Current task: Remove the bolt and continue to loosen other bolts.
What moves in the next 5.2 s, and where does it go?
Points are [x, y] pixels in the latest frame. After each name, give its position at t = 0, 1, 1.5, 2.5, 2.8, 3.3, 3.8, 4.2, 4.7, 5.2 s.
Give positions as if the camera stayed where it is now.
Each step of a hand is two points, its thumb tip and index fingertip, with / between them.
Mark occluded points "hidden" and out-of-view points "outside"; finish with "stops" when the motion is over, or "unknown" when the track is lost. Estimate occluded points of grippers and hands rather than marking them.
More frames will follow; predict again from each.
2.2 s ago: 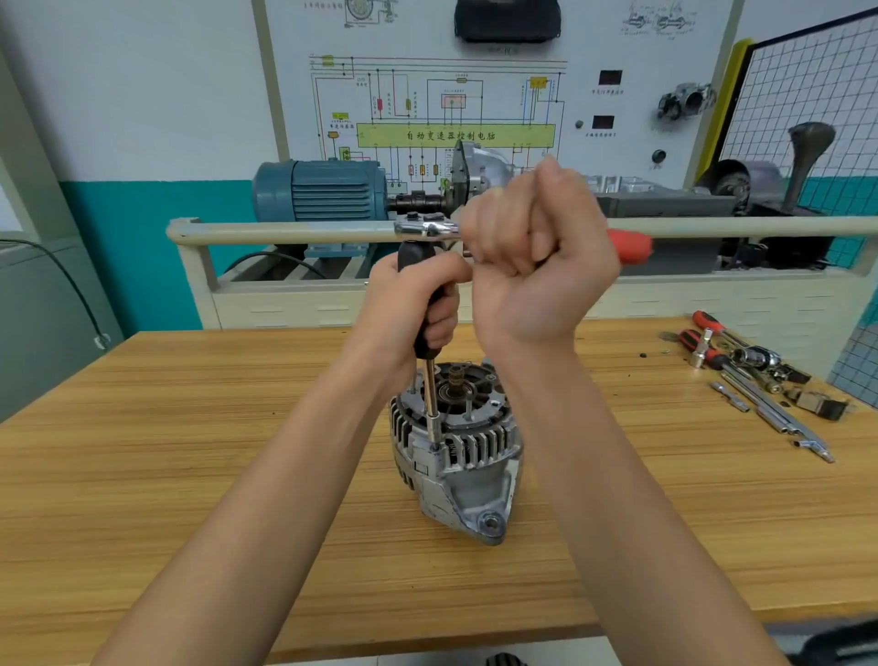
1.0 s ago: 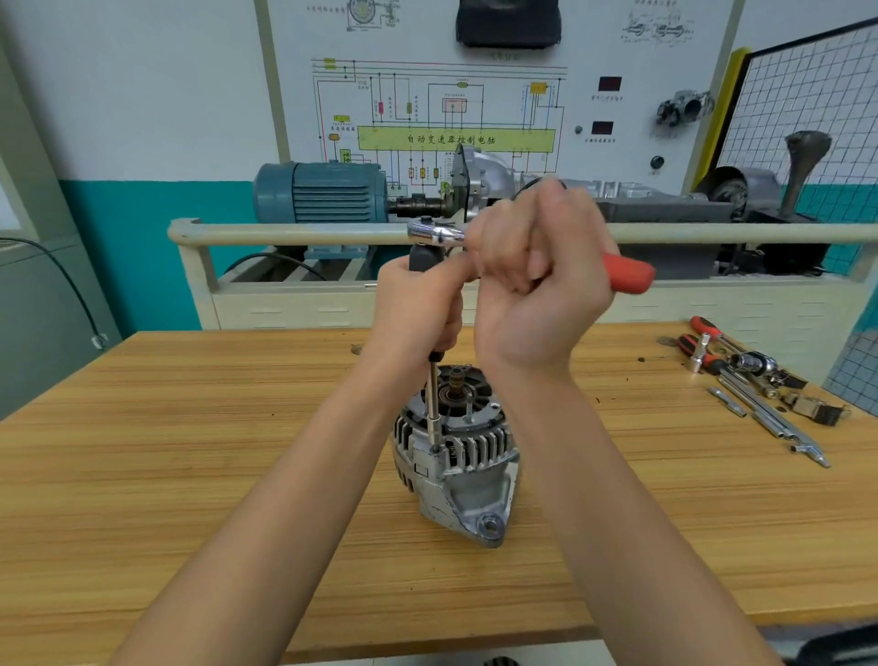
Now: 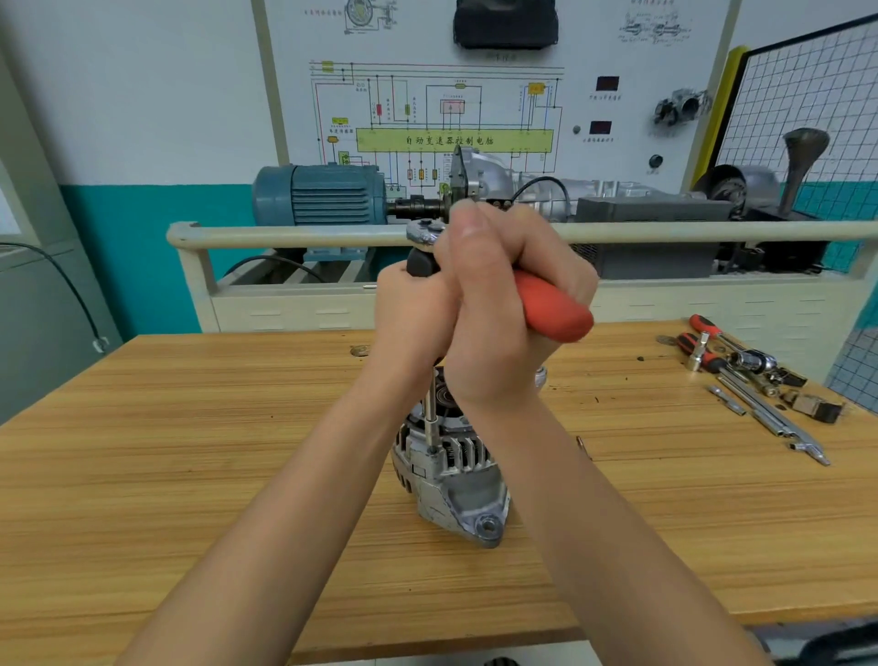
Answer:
red-handled ratchet wrench: [494, 272] [507, 261] [533, 242] [506, 263] [520, 245] [514, 256] [514, 236] [486, 290] [517, 238] [501, 262]
left hand: [470, 226]/[466, 263] [454, 258]/[438, 279] [478, 284]/[438, 301] [457, 268]/[456, 285] [467, 290]/[431, 300] [456, 268]/[434, 297] [473, 280]/[440, 309] [481, 237]/[481, 290] [475, 284]/[440, 311] [467, 261]/[447, 290]
right hand: [458, 213]/[469, 290] [481, 197]/[513, 284] [555, 179]/[580, 255] [479, 204]/[491, 276] [507, 177]/[540, 261] [489, 188]/[512, 269] [552, 175]/[571, 249] [444, 235]/[448, 317] [556, 178]/[577, 250] [470, 197]/[488, 281]

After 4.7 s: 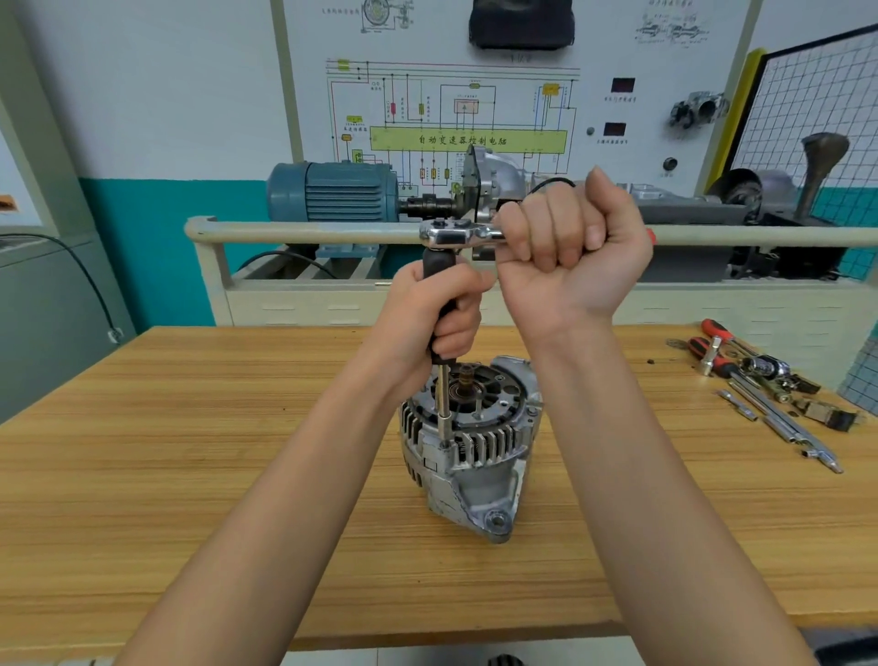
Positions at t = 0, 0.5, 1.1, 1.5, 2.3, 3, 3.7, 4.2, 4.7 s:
red-handled ratchet wrench: [536, 236] [524, 258] [519, 263] [537, 235] [543, 237] [517, 260] [525, 258] [547, 241] [535, 234]
left hand: [493, 281]/[458, 306] [484, 258]/[464, 286] [474, 262]/[478, 282] [496, 283]/[463, 299] [498, 282]/[462, 302] [480, 268]/[461, 280] [476, 269]/[456, 285] [483, 285]/[450, 289] [495, 287]/[455, 294]
right hand: [577, 178]/[596, 248] [495, 194]/[511, 276] [492, 200]/[496, 280] [570, 174]/[594, 245] [568, 170]/[592, 247] [486, 197]/[513, 283] [501, 190]/[520, 266] [552, 172]/[575, 255] [569, 174]/[590, 243]

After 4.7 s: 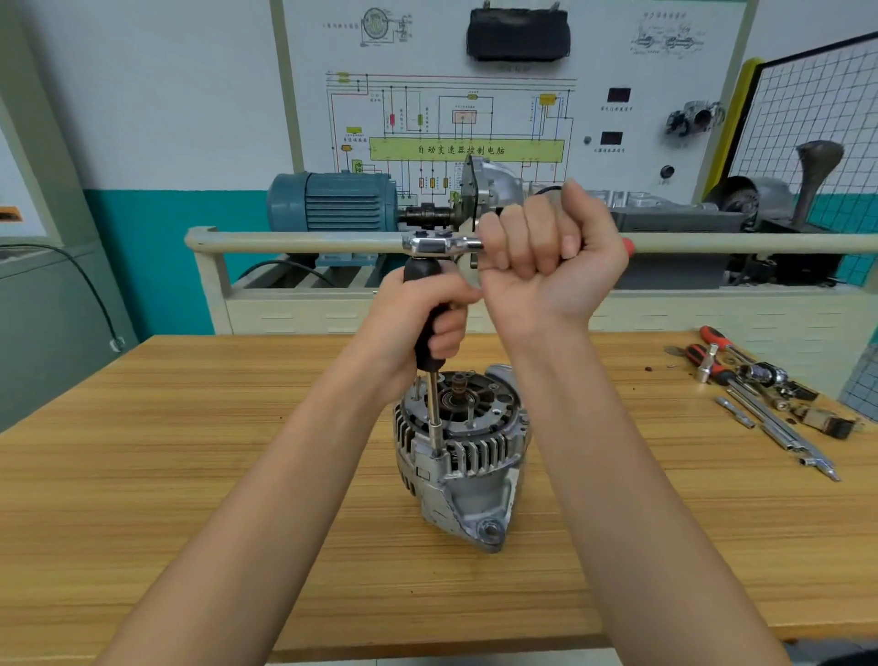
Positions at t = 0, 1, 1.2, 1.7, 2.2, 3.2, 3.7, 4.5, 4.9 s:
red-handled ratchet wrench: [520, 246] [524, 249] [505, 271] [519, 244] [506, 277] [529, 249] [527, 264] [512, 271] [518, 246]
left hand: [484, 298]/[443, 304] [487, 296]/[443, 313] [484, 287]/[459, 305] [494, 292]/[460, 308] [480, 295]/[458, 308] [473, 296]/[440, 305] [473, 282]/[447, 297] [468, 262]/[450, 292] [483, 298]/[447, 311]
right hand: [552, 187]/[572, 255] [559, 194]/[579, 262] [483, 204]/[494, 282] [563, 193]/[584, 254] [481, 215]/[499, 297] [531, 183]/[560, 263] [512, 202]/[538, 283] [491, 205]/[510, 288] [553, 190]/[580, 256]

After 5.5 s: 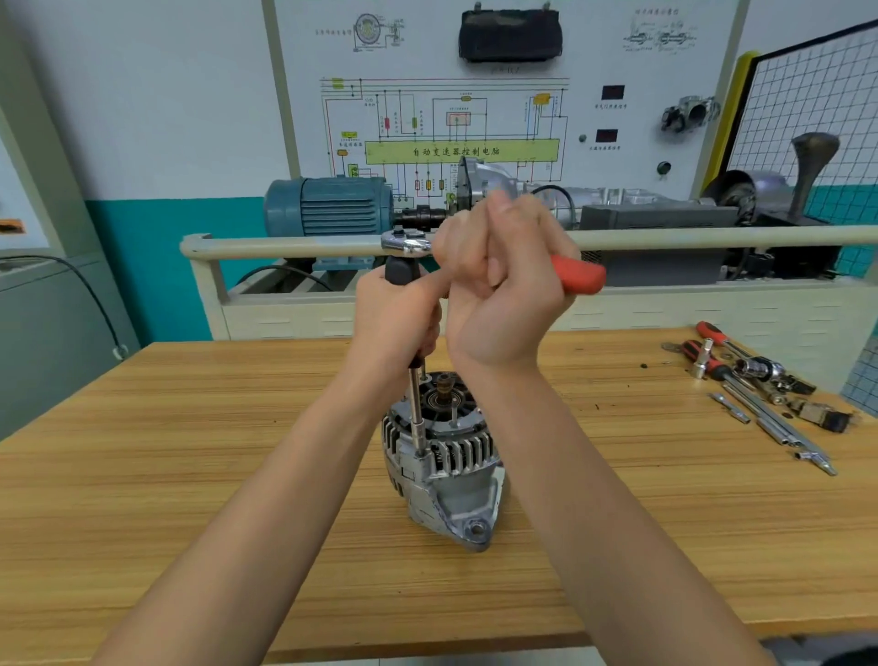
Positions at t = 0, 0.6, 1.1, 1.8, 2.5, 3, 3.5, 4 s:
left hand: [448, 285]/[421, 293] [451, 286]/[420, 300] [466, 304]/[427, 313] [456, 296]/[419, 308] [449, 283]/[424, 304] [453, 300]/[412, 318] [453, 298]/[414, 307] [450, 291]/[417, 309]
right hand: [472, 201]/[500, 273] [494, 190]/[515, 266] [523, 185]/[546, 247] [506, 187]/[538, 262] [464, 210]/[484, 285] [520, 190]/[538, 249] [483, 186]/[513, 266] [521, 189]/[541, 255]

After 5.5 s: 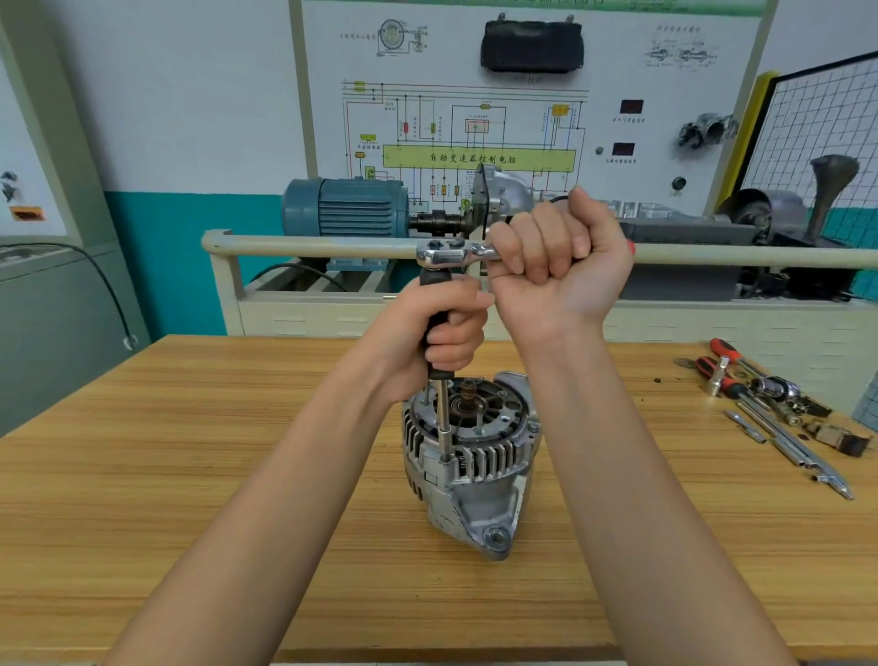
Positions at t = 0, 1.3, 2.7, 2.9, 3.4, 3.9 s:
red-handled ratchet wrench: [527, 251] [523, 273] [526, 277] [536, 266] [542, 265] [531, 250]
left hand: [492, 306]/[450, 320] [478, 290]/[449, 300] [490, 273]/[470, 298] [485, 293]/[455, 302] [487, 293]/[454, 301] [506, 307]/[466, 318]
right hand: [561, 194]/[585, 256] [506, 210]/[525, 285] [509, 216]/[526, 288] [529, 203]/[548, 283] [540, 205]/[559, 279] [568, 198]/[592, 257]

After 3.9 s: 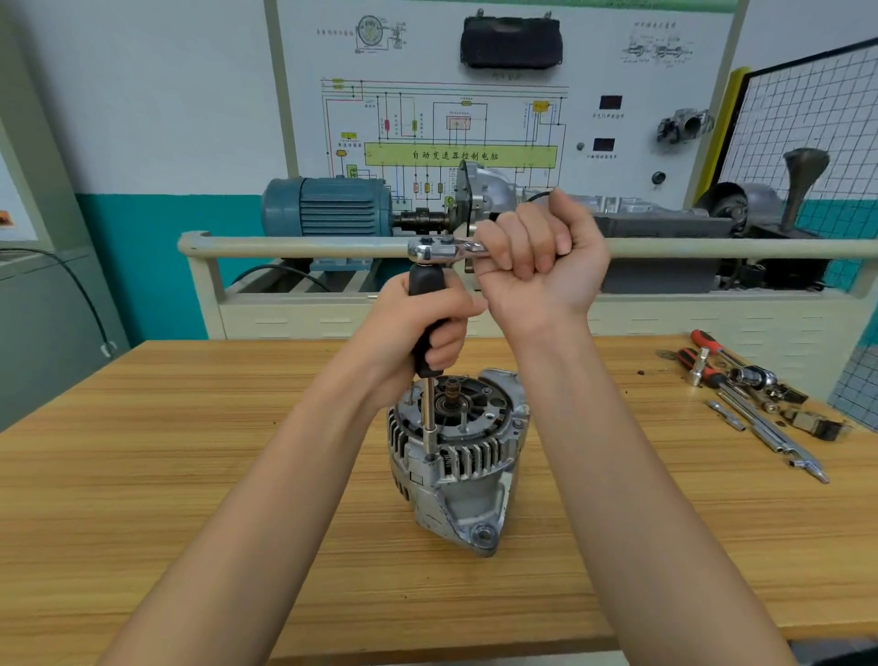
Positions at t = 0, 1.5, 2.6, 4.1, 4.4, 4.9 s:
red-handled ratchet wrench: [509, 247] [512, 253] [519, 260] [509, 250] [484, 278] [513, 251]
left hand: [485, 305]/[444, 317] [480, 300]/[440, 314] [467, 296]/[436, 310] [473, 297]/[431, 312] [455, 268]/[444, 292] [479, 305]/[435, 317]
right hand: [544, 194]/[569, 253] [547, 198]/[567, 262] [519, 200]/[541, 272] [536, 193]/[561, 258] [456, 215]/[478, 291] [547, 201]/[569, 263]

